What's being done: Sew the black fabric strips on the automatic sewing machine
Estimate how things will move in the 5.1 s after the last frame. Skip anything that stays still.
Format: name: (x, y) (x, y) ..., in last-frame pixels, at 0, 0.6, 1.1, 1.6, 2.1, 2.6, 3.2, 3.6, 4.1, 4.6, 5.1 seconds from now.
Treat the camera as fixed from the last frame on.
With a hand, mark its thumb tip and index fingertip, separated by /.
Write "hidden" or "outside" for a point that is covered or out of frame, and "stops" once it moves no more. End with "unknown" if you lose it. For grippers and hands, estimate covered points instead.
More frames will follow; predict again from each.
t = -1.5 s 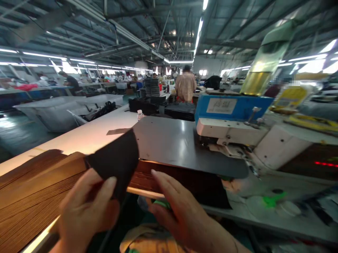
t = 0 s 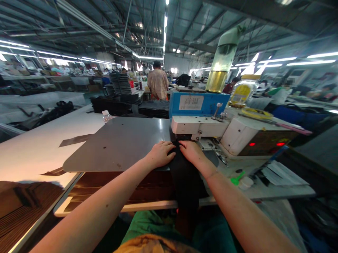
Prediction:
black fabric strip: (186, 184) (187, 184) (186, 179) (184, 172) (182, 167) (181, 162) (178, 155) (177, 148) (172, 140) (166, 132) (163, 127)

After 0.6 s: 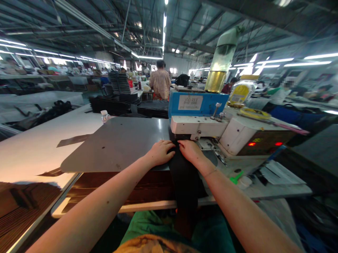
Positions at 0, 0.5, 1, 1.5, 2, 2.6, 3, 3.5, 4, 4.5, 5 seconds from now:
black fabric strip: (186, 184) (185, 179) (184, 172) (181, 167) (180, 162) (178, 155) (176, 148) (172, 140) (166, 132) (162, 127) (157, 127)
right hand: (180, 145)/(176, 143) (179, 144)/(177, 143) (179, 144)/(178, 143) (179, 144)/(178, 143) (180, 144)/(178, 144) (180, 144)/(178, 144) (179, 144)/(178, 144) (179, 144)/(178, 144) (179, 144)/(179, 146) (179, 142)/(179, 144) (185, 152)/(181, 151)

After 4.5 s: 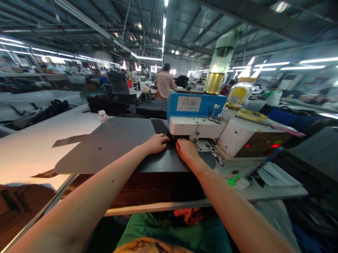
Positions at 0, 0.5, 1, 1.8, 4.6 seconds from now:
black fabric strip: (161, 128) (155, 127) (165, 154) (166, 152) hidden
left hand: (166, 144)/(171, 142) (154, 139)/(157, 137) (166, 187)/(171, 180) (185, 192)/(191, 184) outside
right hand: (177, 143)/(177, 145) (183, 154)/(179, 153) (186, 177)/(178, 190) (184, 197)/(181, 199) unknown

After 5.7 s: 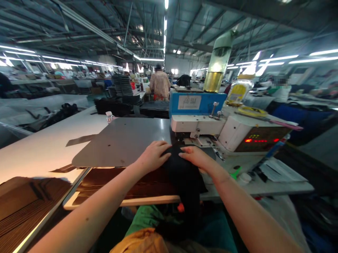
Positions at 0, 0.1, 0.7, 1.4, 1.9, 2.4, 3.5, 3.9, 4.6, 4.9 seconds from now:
black fabric strip: (187, 184) (188, 183) (187, 179) (187, 178) (185, 170) (182, 162) (177, 148) (172, 139) (164, 127) (162, 125)
left hand: (170, 154)/(174, 147) (172, 154)/(173, 149) (174, 151)/(175, 145) (174, 150)/(175, 145) (174, 150)/(176, 145) (174, 148)/(176, 144) (174, 149)/(176, 144) (174, 149)/(176, 144) (170, 143)/(174, 141) (166, 137)/(169, 135)
right hand: (178, 154)/(174, 153) (179, 153)/(177, 153) (179, 143)/(177, 141) (179, 142)/(177, 142) stops

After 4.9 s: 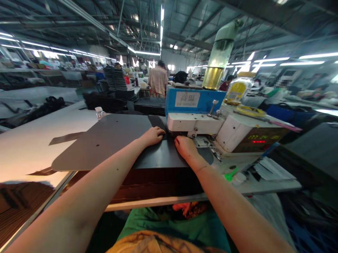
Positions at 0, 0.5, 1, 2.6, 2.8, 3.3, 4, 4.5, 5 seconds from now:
black fabric strip: (157, 123) (151, 128) (157, 145) (148, 190) (143, 184) (147, 185) hidden hidden hidden
black fabric strip: hidden hidden hidden hidden hidden outside (111, 193) (184, 185) (183, 179)
left hand: (161, 136)/(165, 134) (155, 150)/(153, 145) (159, 181)/(162, 180) (65, 210)/(82, 200) (69, 195)/(81, 183) outside (115, 213)/(128, 201) (168, 156)/(170, 149) (172, 149)/(173, 144)
right hand: (176, 140)/(176, 142) (187, 159)/(182, 157) (180, 176)/(173, 181) (207, 194)/(201, 187) (188, 182)/(183, 174) (184, 192)/(181, 185) (124, 219)/(115, 186) (170, 155)/(168, 152) (175, 146)/(175, 144)

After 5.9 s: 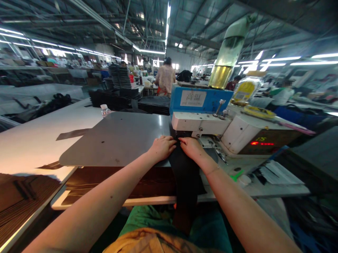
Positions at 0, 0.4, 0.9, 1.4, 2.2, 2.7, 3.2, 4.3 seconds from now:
black fabric strip: (186, 179) (187, 177) (185, 172) (183, 165) (179, 152) (178, 148) (172, 138) (159, 123)
left hand: (175, 146)/(178, 143) (176, 145)/(177, 142) (176, 146)/(177, 143) (176, 146)/(178, 143) (176, 146)/(178, 143) (177, 146)/(178, 144) (177, 146)/(178, 143) (160, 134)/(164, 133)

